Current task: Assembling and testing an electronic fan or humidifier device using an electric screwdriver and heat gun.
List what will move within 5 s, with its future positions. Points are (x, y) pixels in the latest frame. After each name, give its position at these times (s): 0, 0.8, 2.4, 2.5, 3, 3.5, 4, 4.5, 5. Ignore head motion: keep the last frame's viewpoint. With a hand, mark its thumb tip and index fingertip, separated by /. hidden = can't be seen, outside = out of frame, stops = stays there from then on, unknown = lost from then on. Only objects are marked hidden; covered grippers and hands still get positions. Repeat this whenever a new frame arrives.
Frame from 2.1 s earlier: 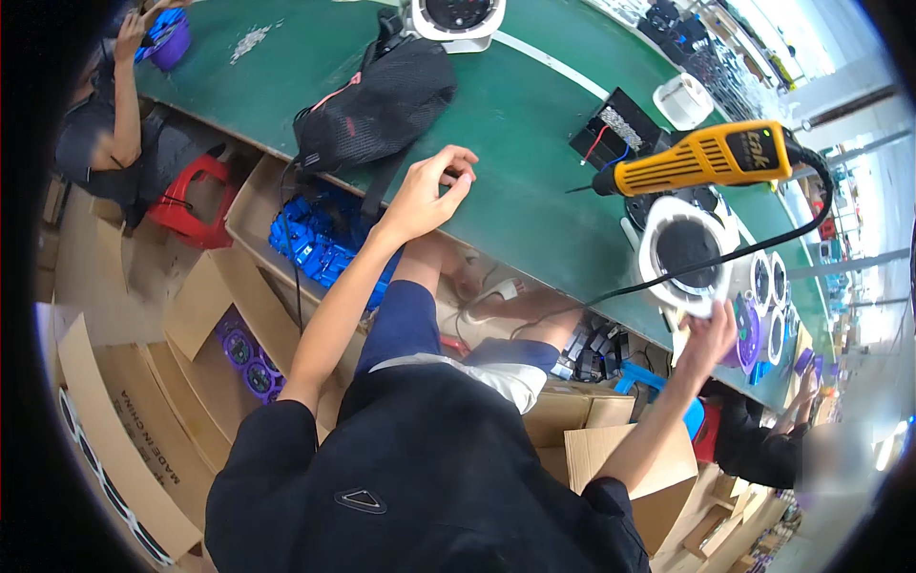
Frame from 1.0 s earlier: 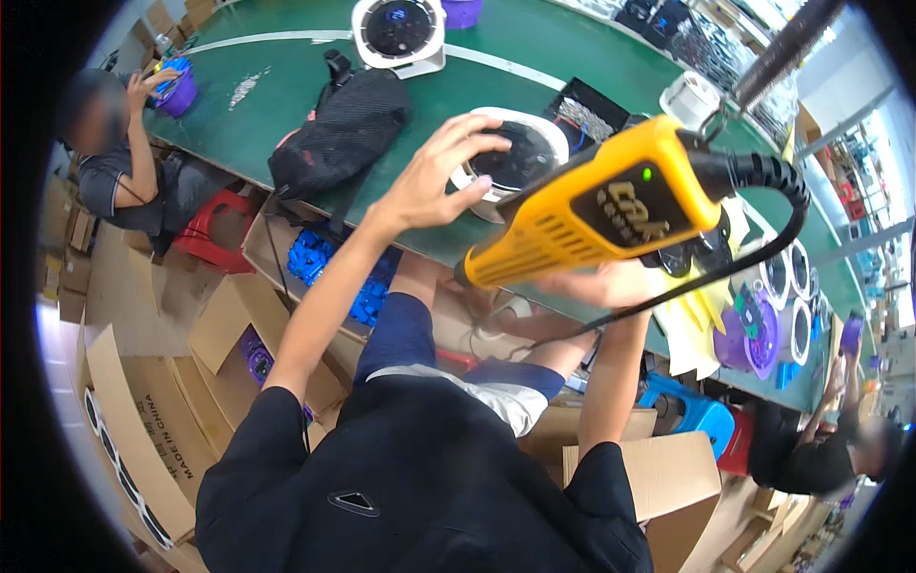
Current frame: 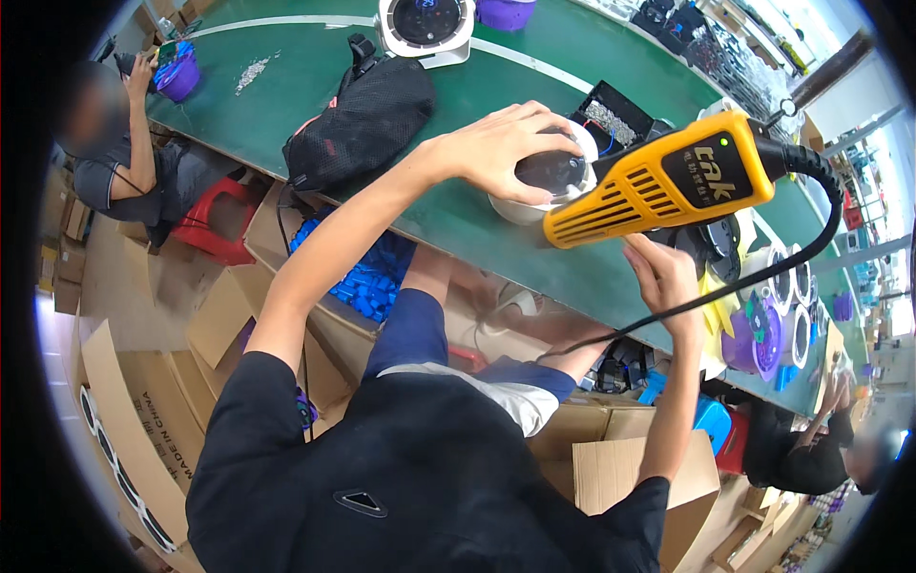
white round fan housing: (545, 169) (538, 176) (553, 182) (551, 180) (560, 179) (547, 188) (549, 182) (562, 181) (561, 172)
black round display cover: (552, 162) (546, 163) (564, 173) (559, 172) (560, 174) (557, 182) (548, 175) (567, 174) (565, 162)
long white prying stick: (634, 249) (615, 236) (638, 250) (630, 249) (576, 276) (608, 281) (633, 244) hidden hidden
left hand: (543, 198)/(577, 153) (542, 201)/(567, 154) (518, 203)/(571, 156) (508, 200)/(561, 160) (546, 185)/(567, 162) (489, 192)/(515, 170) (523, 211)/(573, 170) (543, 170)/(580, 162) (544, 171)/(577, 160)
right hand: (630, 254)/(620, 225) (610, 249)/(600, 217) (604, 238)/(598, 226) (586, 238)/(579, 223) (559, 276)/(542, 219) (590, 276)/(577, 246) (633, 250)/(619, 226) (591, 253)/(580, 231) (596, 251)/(580, 227)

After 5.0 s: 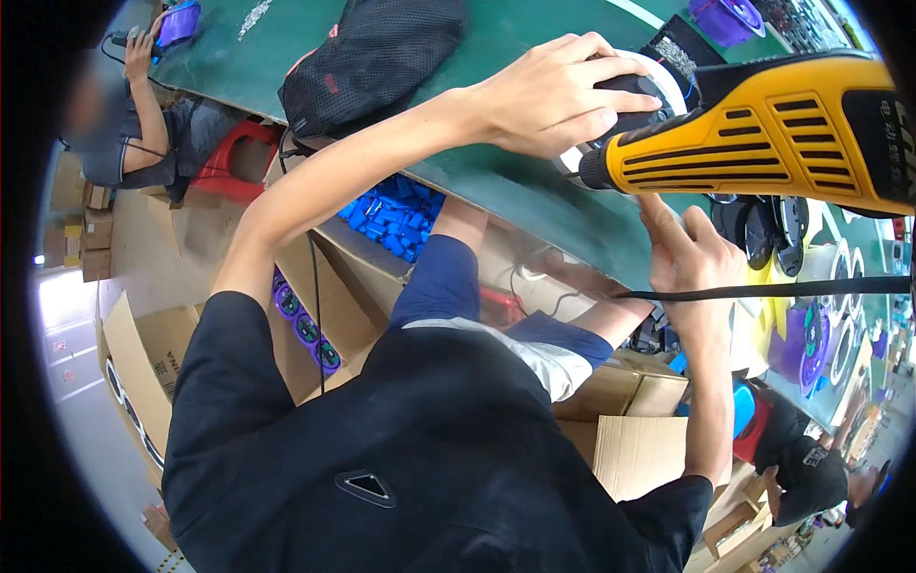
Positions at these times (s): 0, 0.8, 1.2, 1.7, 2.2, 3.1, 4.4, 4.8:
white round fan housing: (624, 117) (615, 120) (612, 133) (629, 138) (633, 127) (624, 123) (648, 128) (626, 114)
black round display cover: (630, 106) (615, 114) (616, 126) (632, 123) (639, 111) hidden (662, 119) (623, 103)
long white prying stick: hidden hidden hidden (716, 271) (674, 258) (740, 243) (727, 239) (752, 211)
left hand: (603, 114)/(645, 104) (584, 127)/(633, 102) (580, 154)/(637, 111) (582, 149)/(638, 102) (599, 130)/(645, 92) (640, 161)/(675, 111) (643, 148)/(682, 102) (632, 148)/(675, 106)
right hand: (659, 222)/(644, 190) (685, 239)/(681, 196) (681, 217)/(679, 181) (669, 242)/(661, 192) (633, 229)/(659, 189) (713, 187)/(711, 160) (698, 188)/(704, 153) (708, 173)/(703, 142)

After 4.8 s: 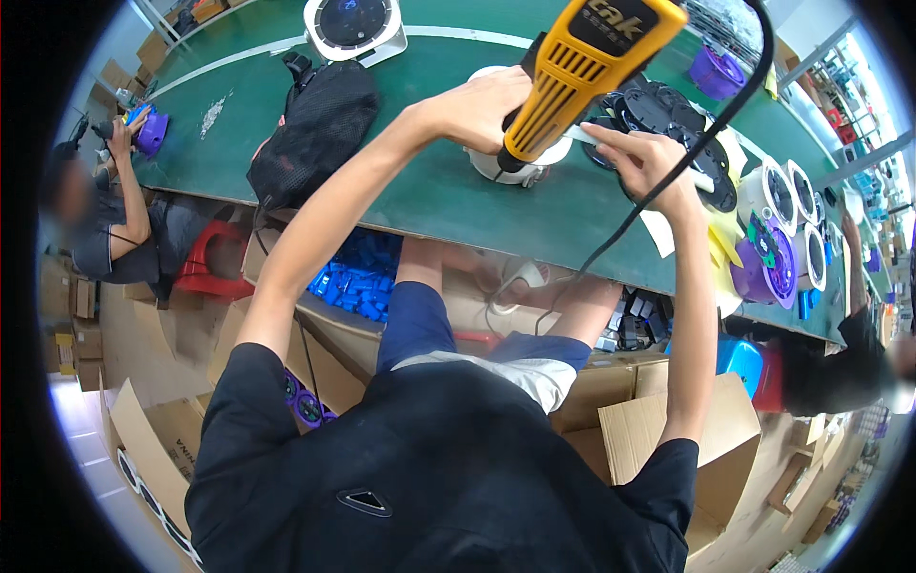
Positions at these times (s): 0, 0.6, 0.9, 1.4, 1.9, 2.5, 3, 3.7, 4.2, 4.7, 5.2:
white round fan housing: (515, 126) (529, 129) (520, 125) (520, 125) (520, 125) (520, 125) (520, 125) (516, 124) (525, 114) (534, 132) (559, 153)
black round display cover: (512, 119) (447, 82) (419, 69) (490, 311) (725, 314) (709, 163) (702, 162) hidden hidden hidden hidden
long white prying stick: (640, 158) (637, 161) (619, 194) stops
yellow electric screwdriver: (584, 69) (584, 69) (584, 69) (584, 69) (584, 69) (584, 69) (584, 69) (579, 92) (762, 40) (697, 35) (664, 32)
green circuit board with display: hidden hidden (510, 112) (510, 112) (510, 112) (510, 112) (510, 112) (513, 105) (515, 101) (531, 107) (552, 124)
left hand: (530, 152)/(555, 106) (543, 139)/(547, 99) (385, 37)/(421, 31) (492, 294)/(496, 282) (453, 303)/(466, 308) (505, 420)/(590, 412) (453, 318)/(493, 312) (494, 163)/(492, 93) (506, 172)/(535, 78) (502, 143)/(518, 93) (517, 154)/(544, 100)
right hand: (604, 150)/(592, 126) (626, 159)/(625, 136) (615, 198)/(606, 169) (514, 309)/(507, 280) (744, 314)/(748, 287) (712, 190)/(721, 170) (700, 186)/(697, 169) (487, 172)/(479, 92) (791, 24)/outside outside outside

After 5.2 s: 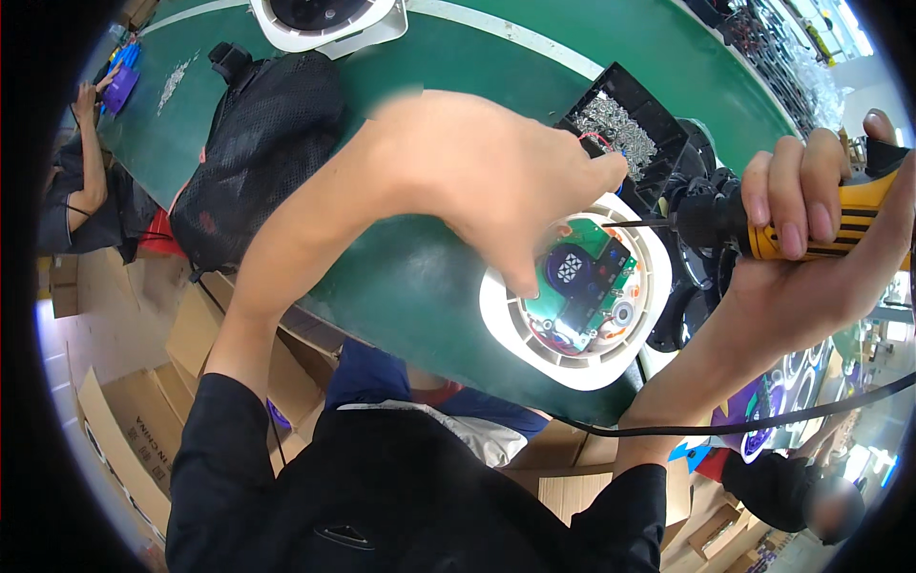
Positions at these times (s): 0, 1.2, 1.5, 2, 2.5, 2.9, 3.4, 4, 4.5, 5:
yellow electric screwdriver: (816, 215) (772, 189) (779, 171) (795, 181) (860, 262) (825, 362) (787, 361) (770, 405) (822, 429) (855, 240)
green circuit board with display: (580, 281) (572, 278) (574, 282) (575, 288) (575, 288) (572, 285) (582, 316) (585, 312) (568, 334) (577, 292)
left hand: (515, 281)/(580, 189) (515, 271)/(571, 185) (528, 262)/(593, 187) (560, 241)/(565, 213) (591, 208)/(599, 196) (587, 232)/(620, 184) (549, 299)/(583, 256) (552, 300)/(591, 263) (577, 333)/(579, 315) (529, 291)/(609, 247)

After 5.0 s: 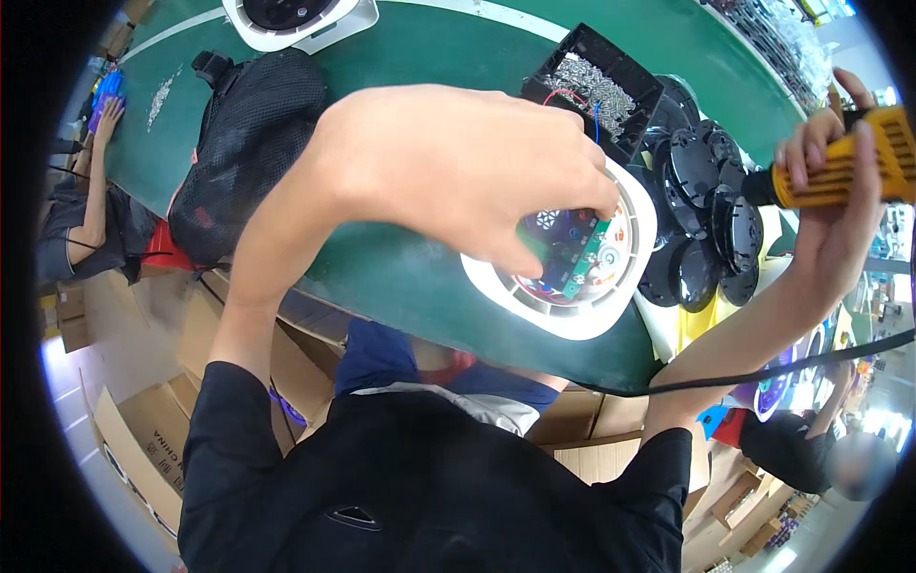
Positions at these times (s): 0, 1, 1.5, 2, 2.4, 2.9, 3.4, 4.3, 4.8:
white round fan housing: (561, 244) (561, 244) (561, 244) (578, 244) (576, 243) (568, 262) (571, 264) (595, 254) (590, 238)
yellow electric screwdriver: (842, 165) (795, 377) stops
green circuit board with display: (563, 241) (578, 251) (579, 253) (581, 255) (582, 254) (596, 253) (607, 254) (649, 233) (625, 229)
left hand: (515, 244)/(590, 194) (540, 251)/(601, 189) (570, 278)/(625, 232) (553, 247)/(615, 194) (554, 250)/(620, 193) (553, 281)/(615, 206) (579, 293)/(614, 202) (651, 272)/(632, 153) (599, 213)/(603, 151)
right hand: (851, 120)/(823, 63) (805, 386)/(862, 235) (796, 387)/(818, 258) (776, 394)/(817, 236) (797, 379)/(803, 241) (827, 384)/(805, 239) (835, 291)/(807, 196) (617, 304)/(652, 285) (630, 271)/(638, 265)

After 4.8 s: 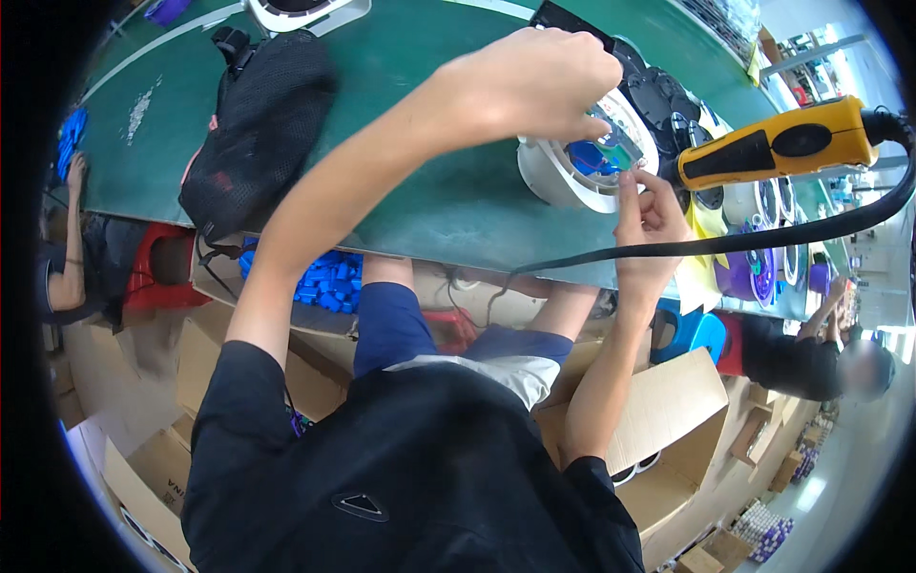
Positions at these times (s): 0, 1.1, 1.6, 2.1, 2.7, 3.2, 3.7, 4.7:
white round fan housing: (587, 152) (572, 132) (571, 128) (573, 119) (565, 121) (564, 123) (573, 121) (577, 118)
green circuit board with display: (613, 140) (584, 121) (576, 117) (575, 109) (565, 107) (570, 105) stops
left hand: (592, 128)/(585, 84) (571, 158)/(573, 145) (565, 151)/(561, 144) (552, 126)/(538, 126) (546, 121)/(527, 136) (542, 129)/(534, 141) (549, 131)/(541, 114) (553, 137)/(535, 121)
right hand: (622, 178)/(626, 174) (609, 147)/(594, 163) (594, 142)/(573, 151) (586, 125)/(567, 135) (573, 121)/(553, 130) (586, 124)/(564, 149) (589, 127)/(567, 152) (583, 128)/(568, 155)

